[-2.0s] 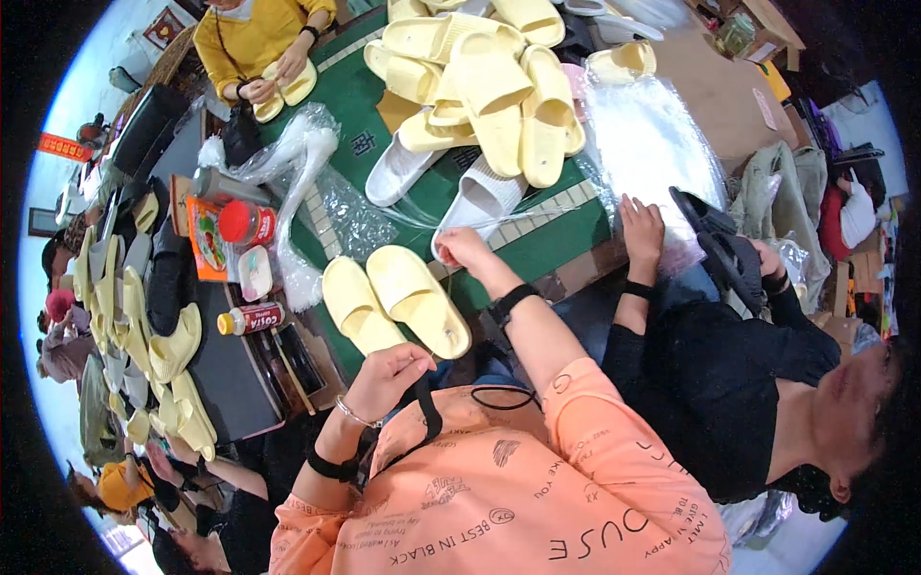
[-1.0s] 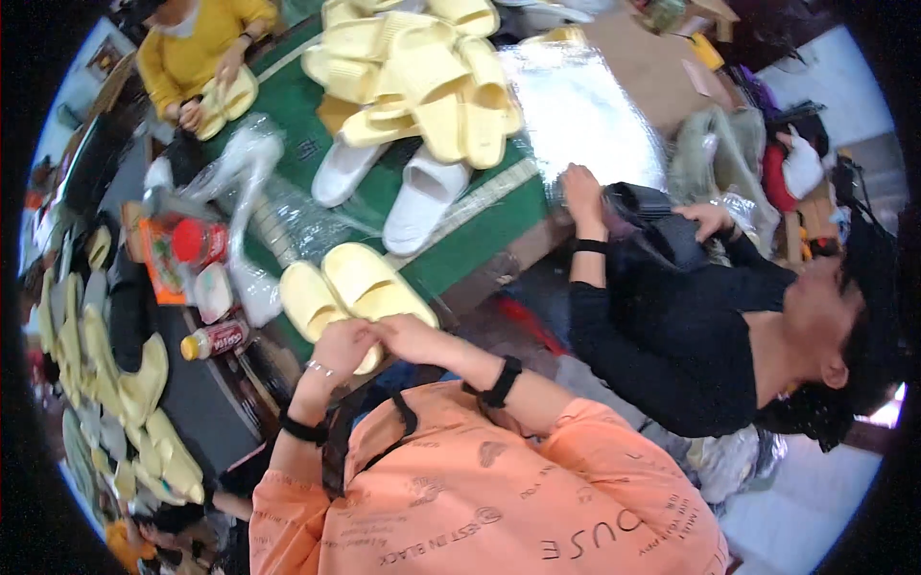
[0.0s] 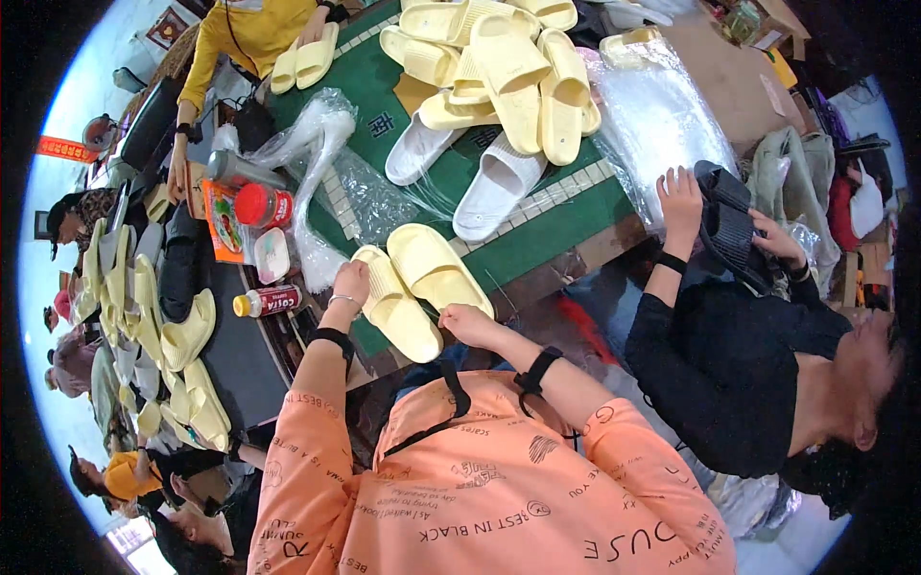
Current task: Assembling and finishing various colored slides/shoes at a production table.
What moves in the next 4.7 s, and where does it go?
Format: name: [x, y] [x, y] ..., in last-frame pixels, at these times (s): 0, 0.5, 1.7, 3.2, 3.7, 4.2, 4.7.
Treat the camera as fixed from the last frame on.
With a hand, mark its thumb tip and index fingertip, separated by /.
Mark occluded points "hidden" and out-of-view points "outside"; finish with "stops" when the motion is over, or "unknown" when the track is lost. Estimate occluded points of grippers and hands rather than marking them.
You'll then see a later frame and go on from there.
pale yellow slide: [394, 305] [398, 309] [402, 325] [404, 320] [411, 323] [403, 315] [403, 315]
thin clear plastic tie: [429, 309] hidden hidden [435, 286] [421, 271] [407, 254] [392, 237]
left hand: [365, 267]/[363, 266] [354, 282]/[354, 283] [389, 251]/[395, 246] [397, 252]/[403, 249] [404, 250]/[405, 251] [394, 253]/[395, 251] [382, 244]/[383, 233]
right hand: [442, 321]/[442, 327] [377, 326]/[377, 322] [473, 303]/[457, 298] [456, 312]/[468, 320] [429, 276]/[429, 268] [420, 252]/[429, 237] [414, 238]/[413, 230]

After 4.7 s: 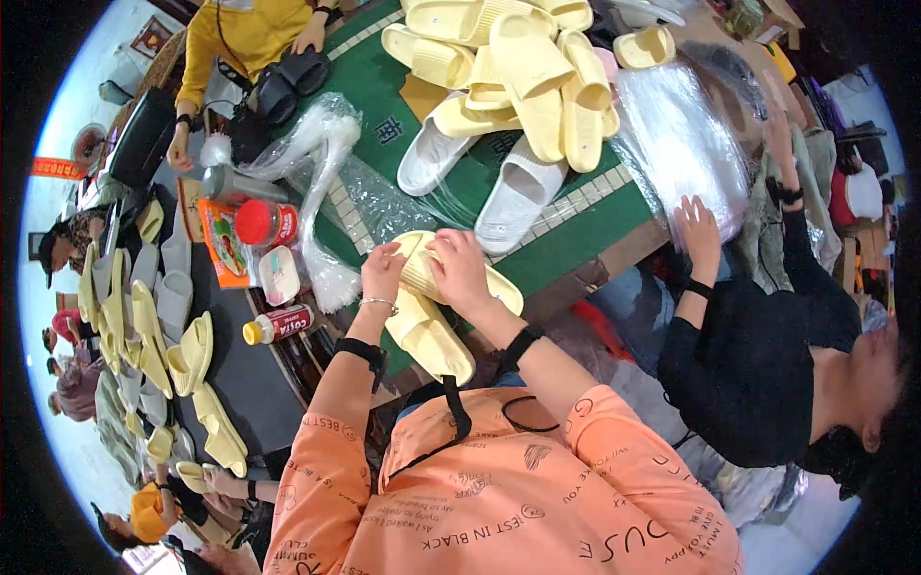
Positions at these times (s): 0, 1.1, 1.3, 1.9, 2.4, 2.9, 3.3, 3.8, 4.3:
left hand: [401, 258]/[400, 246] [388, 240]/[402, 234] [411, 253]/[418, 252] [399, 256]/[407, 255] [405, 257]/[410, 256] [400, 258]/[406, 257] [398, 257]/[404, 255] [395, 261]/[400, 259] [404, 259]/[407, 257]
right hand: [438, 253]/[438, 245] [411, 267]/[410, 262] [423, 256]/[422, 255] [423, 265]/[427, 264] stops

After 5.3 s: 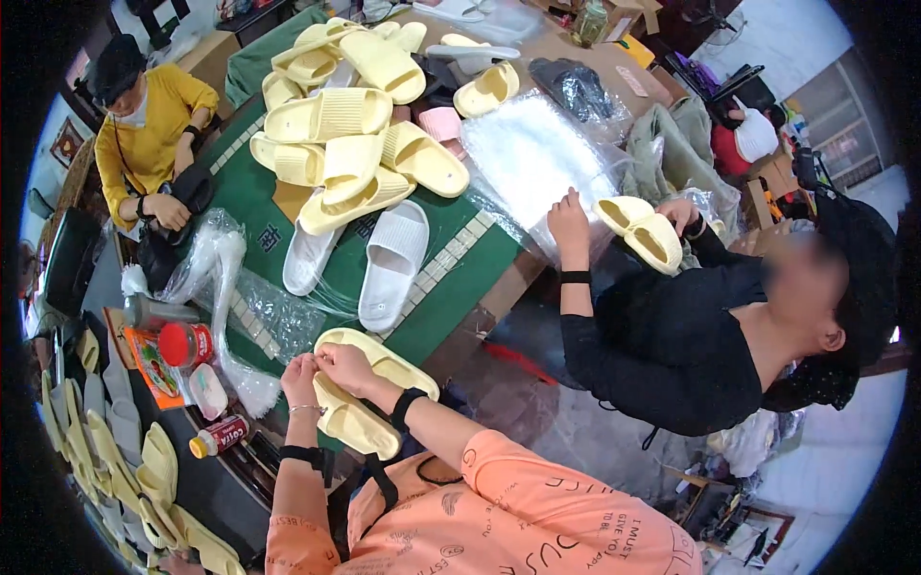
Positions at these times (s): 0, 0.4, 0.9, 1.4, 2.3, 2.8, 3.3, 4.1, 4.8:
pale yellow slide: [353, 418] [353, 418] [343, 417] [423, 260] [445, 214] stops
pale yellow slide: [378, 365] [378, 365] [368, 370] [473, 235] [500, 202] stops
pale yellow slide: hidden hidden hidden [177, 531] [177, 531] [188, 546] [186, 384] [335, 429] [329, 395]
pale yellow slide: hidden hidden hidden [170, 524] [170, 524] [187, 536] [244, 464] [366, 346] [356, 356]
left hand: [308, 354]/[312, 355] [301, 358]/[306, 357] [309, 384]/[312, 381] [285, 409]/[282, 400] [224, 530]/[229, 527] [196, 513]/[192, 510] [277, 506]/[264, 479] [284, 430]/[296, 407] [388, 398]/[385, 381]
right hand: [318, 358]/[321, 359] [316, 360]/[318, 356] [370, 423]/[358, 411] [451, 275]/[458, 261] [390, 347]/[378, 321] [387, 393]/[381, 383] [358, 418]/[346, 393] [389, 345]/[381, 338] [423, 287]/[425, 294]

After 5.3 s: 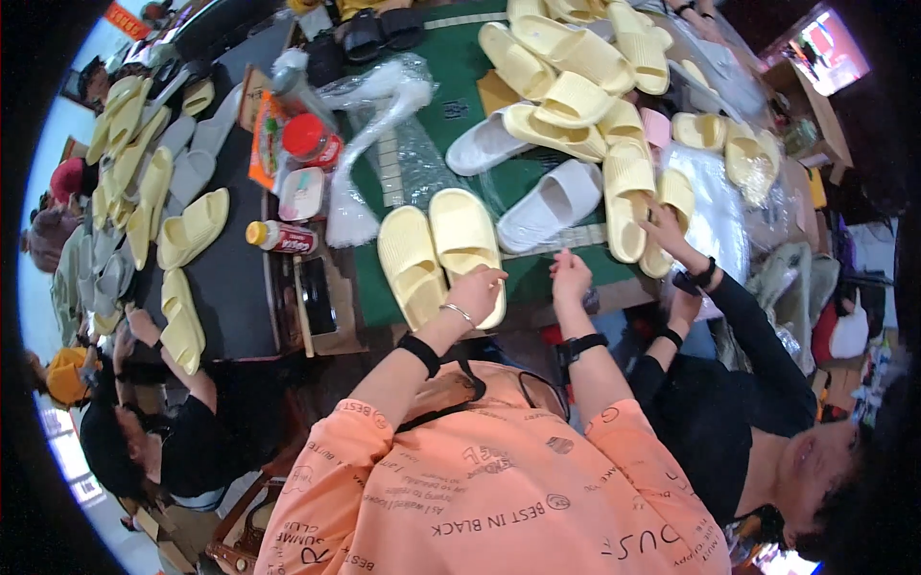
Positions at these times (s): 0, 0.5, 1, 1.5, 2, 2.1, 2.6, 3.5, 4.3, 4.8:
pale yellow slide: [412, 267] [412, 267] [412, 267] [412, 267] [412, 267] [412, 267] [412, 267] [412, 267] [420, 281] [423, 283]
bunch of clear plastic ties: [554, 253] [573, 257] [574, 249] [585, 255] [574, 242] [575, 250] stops
thin clear plastic tie: hidden hidden [537, 260] [501, 239] [509, 255] [502, 277] [468, 275] [430, 273] [422, 301] hidden
left hand: [497, 283]/[503, 276] [520, 268]/[521, 257] [529, 263]/[526, 267] [488, 237]/[488, 243] [497, 253]/[499, 258] [489, 275]/[492, 280] [476, 246]/[483, 254] [391, 249]/[396, 243] [411, 234]/[410, 241] [413, 236]/[410, 241]
right hand: [563, 248]/[554, 258] [517, 271]/[517, 268] [556, 247]/[548, 250] [596, 256]/[589, 257] [523, 258]/[530, 231] [524, 259]/[529, 233] [544, 259]/[549, 228] [474, 300]/[462, 309] [423, 325]/[419, 326] [412, 290]/[413, 287]

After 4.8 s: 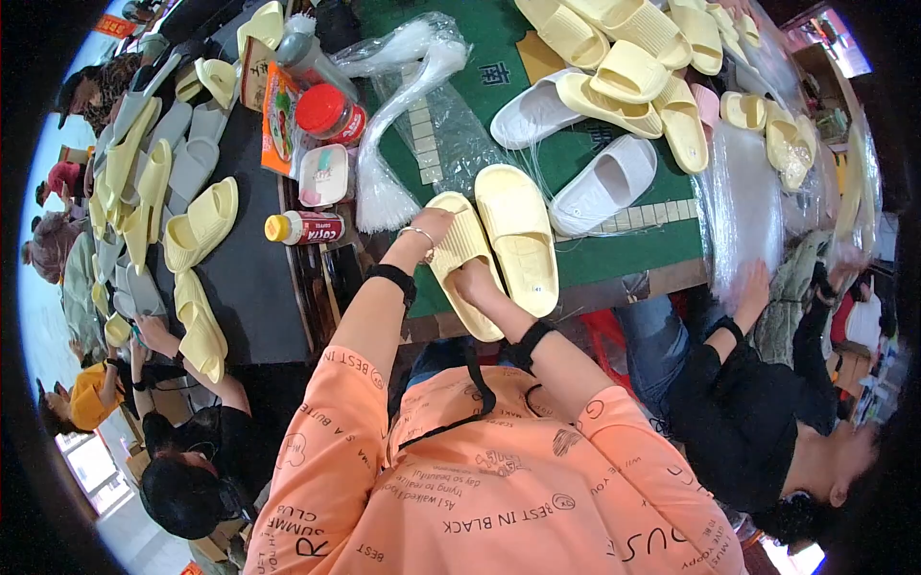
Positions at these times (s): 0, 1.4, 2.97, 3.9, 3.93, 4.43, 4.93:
thin clear plastic tie: hidden [498, 229] [485, 201] [458, 195] [460, 193] [486, 199] [499, 206]
left hand: [451, 215]/[446, 219] [488, 205]/[486, 203] [474, 190]/[474, 195] [444, 189]/[449, 190] [443, 189]/[449, 191] [474, 193]/[482, 192] [491, 200]/[498, 204]
right hand: [453, 275]/[453, 270] [511, 249]/[510, 252] [497, 218]/[499, 208] [475, 197]/[477, 198] [476, 197]/[477, 198] [497, 208]/[496, 207] [506, 217]/[506, 216]

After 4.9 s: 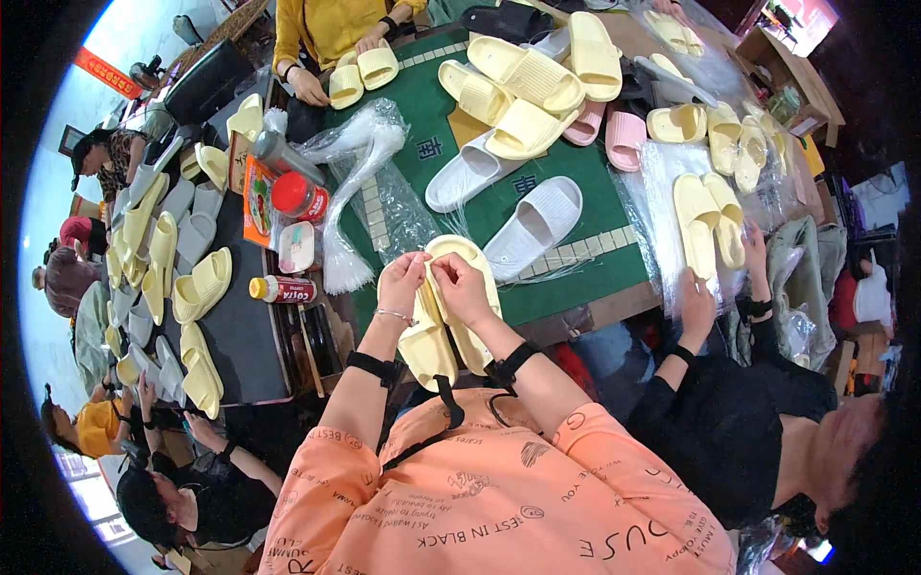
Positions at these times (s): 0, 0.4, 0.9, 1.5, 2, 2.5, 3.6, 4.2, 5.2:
pale yellow slide: [424, 333] [424, 333] [424, 333] [424, 333] [424, 333] [415, 343] [516, 243] [594, 203] [595, 199]
pale yellow slide: [469, 299] [469, 299] [469, 299] [469, 299] [469, 299] [457, 318] [582, 302] [655, 171] [633, 186]
thin clear plastic tie: [429, 260] [431, 264] [431, 268] [433, 276] [438, 283] hidden hidden hidden hidden
left hand: [420, 255]/[429, 258] [421, 259]/[430, 262] [424, 263]/[427, 260] [427, 272]/[429, 271] [434, 278]/[435, 276] [405, 277]/[409, 278] [539, 283]/[544, 285] [468, 286]/[456, 270] [490, 263]/[492, 272]
right hand: [436, 269]/[436, 268] [438, 273]/[438, 269] [437, 273]/[438, 270] [441, 277]/[440, 279] [440, 284]/[438, 285] [485, 379]/[478, 378] [531, 314]/[543, 282] [639, 187]/[652, 150] [501, 276]/[502, 273]

